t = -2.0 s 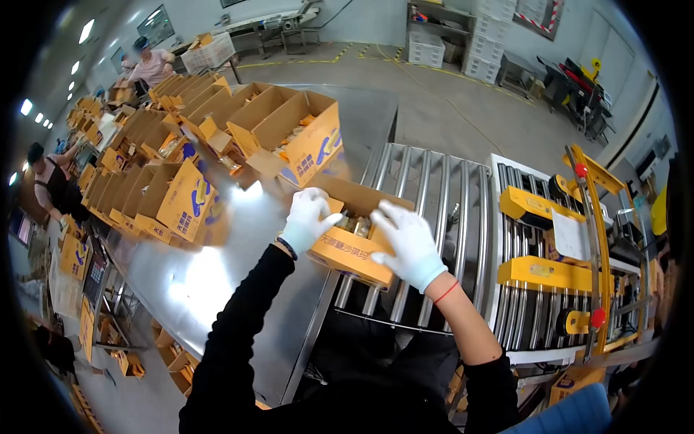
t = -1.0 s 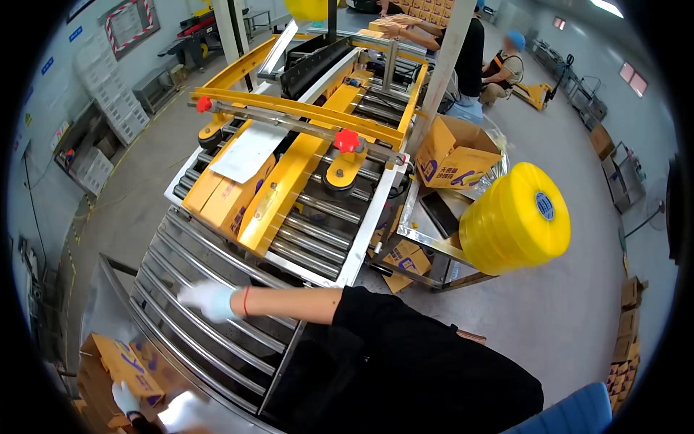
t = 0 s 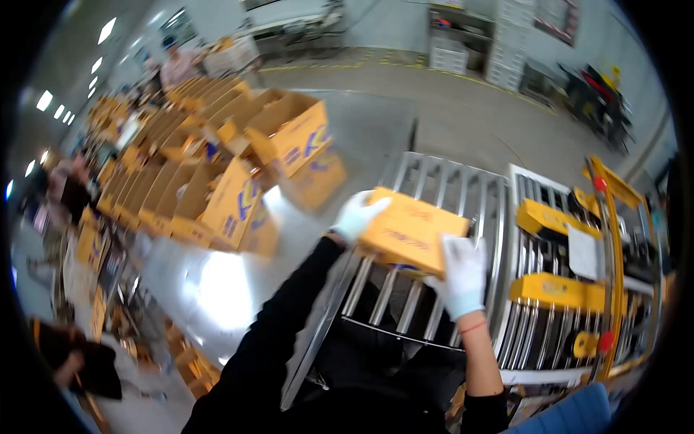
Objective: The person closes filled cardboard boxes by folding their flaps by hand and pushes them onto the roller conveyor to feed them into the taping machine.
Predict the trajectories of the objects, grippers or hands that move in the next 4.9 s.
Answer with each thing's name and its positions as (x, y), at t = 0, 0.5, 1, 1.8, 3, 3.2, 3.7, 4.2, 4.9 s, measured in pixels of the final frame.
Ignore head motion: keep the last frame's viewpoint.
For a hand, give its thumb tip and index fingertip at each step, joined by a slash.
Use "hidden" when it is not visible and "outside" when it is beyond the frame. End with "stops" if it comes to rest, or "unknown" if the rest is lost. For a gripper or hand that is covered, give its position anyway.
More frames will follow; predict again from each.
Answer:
yellow cardboard snack box: (412, 231) (533, 248) (560, 268) hidden hidden hidden hidden hidden hidden
yellow cardboard snack box: (222, 204) (222, 204) (283, 251) (378, 251) hidden hidden hidden hidden hidden
yellow cardboard snack box: (287, 132) (287, 132) (287, 132) (287, 132) (402, 239) (394, 235) (523, 239) (554, 257) hidden
yellow cardboard snack box: (190, 201) (190, 201) (190, 201) (190, 201) (190, 201) (190, 201) (190, 201) (264, 241) (314, 280)
left hand: (386, 201)/(383, 196) (314, 207)/(304, 195) (256, 296)/(250, 294) (327, 231)/(332, 223) (380, 227)/(375, 215) (369, 211)/(361, 195) (473, 250)/(470, 236) (274, 280)/(271, 270) (341, 310)/(337, 294)
right hand: (432, 278)/(448, 234) (514, 245)/(522, 223) (377, 300)/(387, 257) (396, 305)/(397, 260) (420, 261)/(418, 242) (418, 260)/(435, 214) (483, 245)/(499, 211) (447, 287)/(463, 250) (372, 329)/(368, 296)

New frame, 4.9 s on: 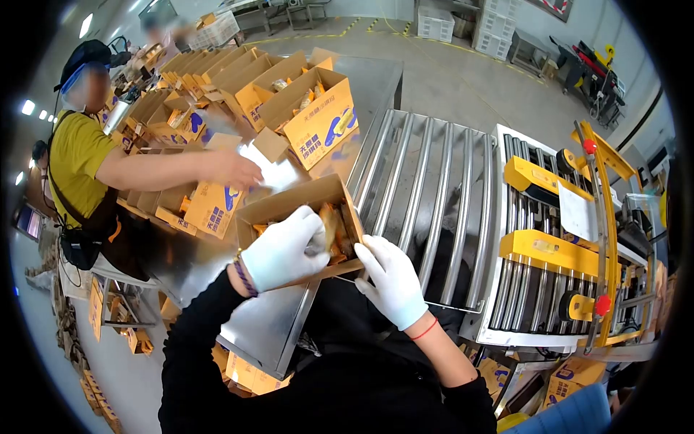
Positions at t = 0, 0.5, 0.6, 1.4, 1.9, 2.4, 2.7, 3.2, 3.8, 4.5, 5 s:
yellow cardboard snack box: (300, 228) (282, 218) (279, 219) (494, 186) (542, 203) (542, 203) hidden hidden hidden hidden hidden
yellow cardboard snack box: (309, 117) (309, 117) (309, 117) (309, 117) (314, 117) (372, 210) (373, 209) (376, 224) (377, 222) (397, 218) (414, 220)
left hand: (329, 260)/(324, 244) (290, 271)/(290, 247) (291, 240)/(285, 230) (452, 178)/(451, 174) (315, 139)/(316, 132) (310, 197)/(315, 174) (335, 203)/(337, 202) (386, 246)/(392, 217) (349, 231)/(336, 216) (376, 238)/(384, 200) (421, 239)/(411, 218)
right hand: (362, 282)/(356, 245) (340, 258)/(333, 234) (334, 239)/(331, 223) (458, 206)/(468, 161) (484, 211)/(498, 174) (393, 263)/(397, 215) (404, 269)/(397, 233) (417, 276)/(403, 251) (441, 241)/(442, 236) (448, 268)/(442, 240) (437, 264)/(438, 234)

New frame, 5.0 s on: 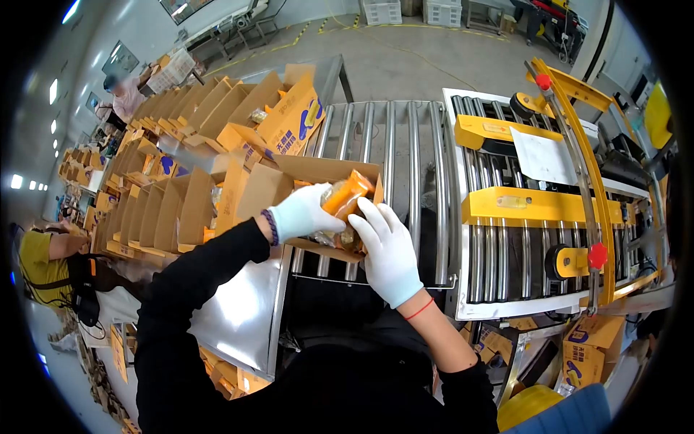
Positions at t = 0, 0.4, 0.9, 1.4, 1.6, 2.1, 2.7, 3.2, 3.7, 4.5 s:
yellow cardboard snack box: (322, 206) (311, 212) (299, 209) (301, 204) (340, 186) (429, 146) (506, 159) hidden hidden hidden
yellow cardboard snack box: (279, 117) (279, 117) (279, 117) (279, 117) (279, 117) (284, 114) (372, 135) (389, 156) (489, 155) hidden
yellow cardboard snack box: (220, 201) (220, 201) (220, 201) (220, 201) (220, 201) (220, 201) (220, 201) (220, 201) (217, 218) (291, 188)
left hand: (347, 223)/(340, 204) (349, 230)/(347, 220) (273, 187)/(259, 176) (297, 188)/(288, 175) (322, 174)/(319, 165) (277, 128)/(265, 133) (323, 111)/(326, 94) (358, 107)/(354, 106) (277, 229)/(257, 195) (277, 182)/(280, 178)
right hand: (370, 245)/(354, 215) (367, 249)/(348, 206) (347, 254)/(331, 230) (335, 233)/(332, 180) (377, 236)/(372, 181) (412, 172)/(418, 134) (346, 196)/(359, 156) (392, 194)/(415, 143) (444, 173)/(456, 143) (310, 219)/(309, 196)

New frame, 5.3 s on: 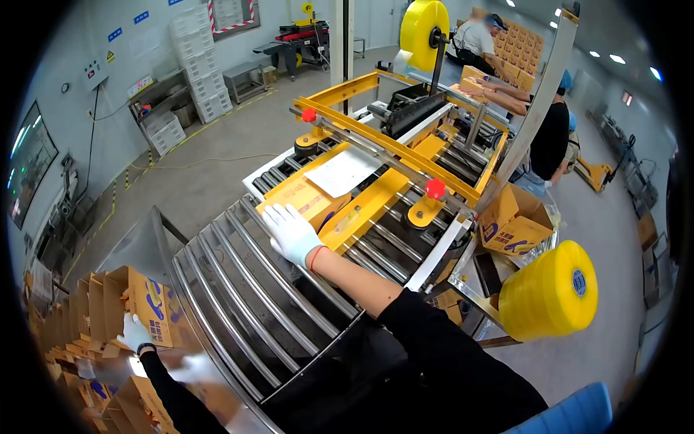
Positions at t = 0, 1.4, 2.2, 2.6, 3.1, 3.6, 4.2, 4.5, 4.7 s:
yellow cardboard snack box: (143, 309) (272, 223) (321, 189) hidden hidden hidden hidden hidden hidden
yellow cardboard snack box: (106, 307) (106, 307) (217, 298) (223, 304) (275, 227) (305, 201) hidden hidden hidden
yellow cardboard snack box: (148, 407) (148, 407) (148, 407) (148, 407) (148, 407) (186, 353) (208, 326) (276, 222) (300, 200)
left hand: (133, 314)/(125, 313) (259, 282)/(255, 275) (195, 314)/(192, 305) (184, 304)/(190, 299) (176, 371)/(160, 368) (182, 379)/(180, 376) (180, 333)/(182, 325) (256, 271)/(248, 263) (132, 290)/(115, 289)
right hand: (271, 243)/(264, 217) (263, 251)/(246, 228) (254, 321)/(239, 298) (255, 321)/(232, 281) (285, 241)/(269, 220) (245, 369)/(224, 361) (258, 335)/(224, 305) (258, 260)/(248, 225) (279, 238)/(269, 214)

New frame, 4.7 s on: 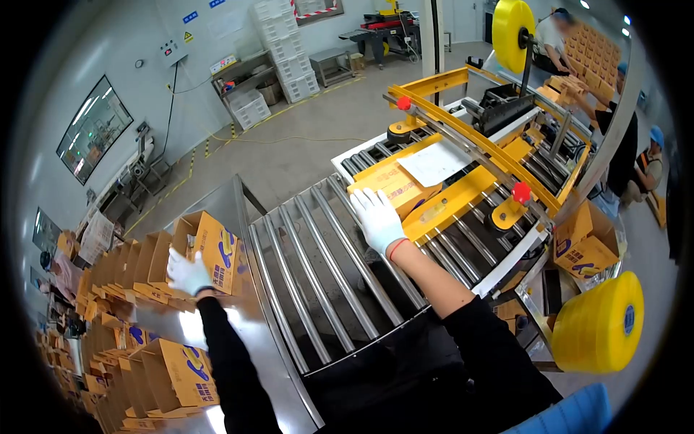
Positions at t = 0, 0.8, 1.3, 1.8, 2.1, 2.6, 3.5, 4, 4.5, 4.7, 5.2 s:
yellow cardboard snack box: (206, 252) (283, 304) (305, 309) (297, 315) (304, 323) (395, 193) hidden hidden hidden hidden hidden
yellow cardboard snack box: (173, 376) (173, 376) (173, 376) (173, 376) (173, 376) (173, 376) (266, 324) (343, 202) (374, 196) (374, 196) hidden
yellow cardboard snack box: (203, 255) (203, 255) (203, 255) (203, 255) (203, 255) (203, 255) (203, 255) (203, 255) (224, 272) (235, 270) (290, 259)
left hand: (201, 253)/(182, 249) (208, 317)/(200, 303) (269, 349)/(250, 329) (252, 326)/(242, 315) (246, 317)/(252, 311) (272, 305)/(253, 290) (226, 323)/(231, 317) (245, 252)/(232, 247) (194, 245)/(189, 249) (209, 277)/(209, 280) (249, 251)/(255, 247)
right hand: (361, 222)/(354, 197) (313, 331)/(293, 304) (315, 345)/(297, 332) (272, 329)/(268, 309) (324, 339)/(300, 309) (361, 224)/(352, 194) (293, 339)/(273, 309) (359, 226)/(347, 200) (291, 329)/(271, 320) (267, 321)/(249, 290) (305, 279)/(296, 267)

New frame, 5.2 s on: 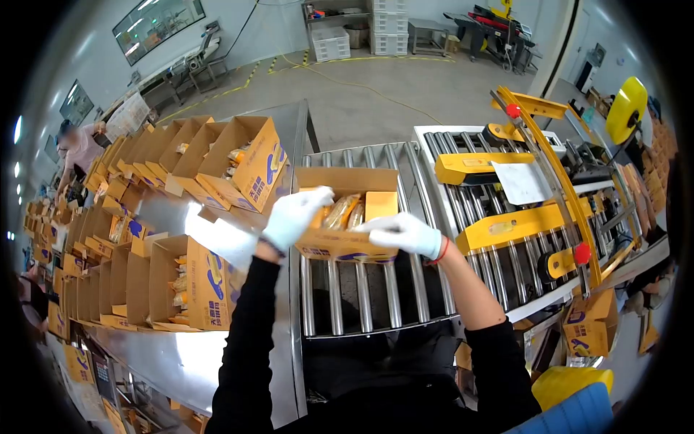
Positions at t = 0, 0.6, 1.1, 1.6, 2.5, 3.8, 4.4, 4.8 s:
yellow cardboard snack box: (347, 214) (452, 195) (497, 192) (497, 192) hidden hidden hidden hidden
yellow cardboard snack box: (244, 163) (244, 163) (284, 189) (345, 250) (500, 202) hidden hidden hidden
yellow cardboard snack box: (190, 282) (190, 282) (190, 282) (190, 282) (197, 287) (491, 215) (534, 223) hidden
yellow cardboard snack box: (203, 161) (203, 161) (203, 161) (203, 161) (203, 161) (203, 161) (307, 253) (312, 253)
left hand: (311, 190)/(317, 187) (385, 214)/(379, 201) (260, 218)/(254, 215) (298, 227)/(286, 212) (215, 297)/(198, 290) (424, 238)/(413, 218) (262, 292)/(264, 282) (284, 250)/(277, 234)
right hand: (367, 245)/(360, 228) (403, 224)/(414, 179) (388, 239)/(401, 201) (361, 261)/(356, 213) (469, 224)/(460, 205) (444, 234)/(458, 194) (370, 308)/(368, 265) (363, 283)/(360, 230)

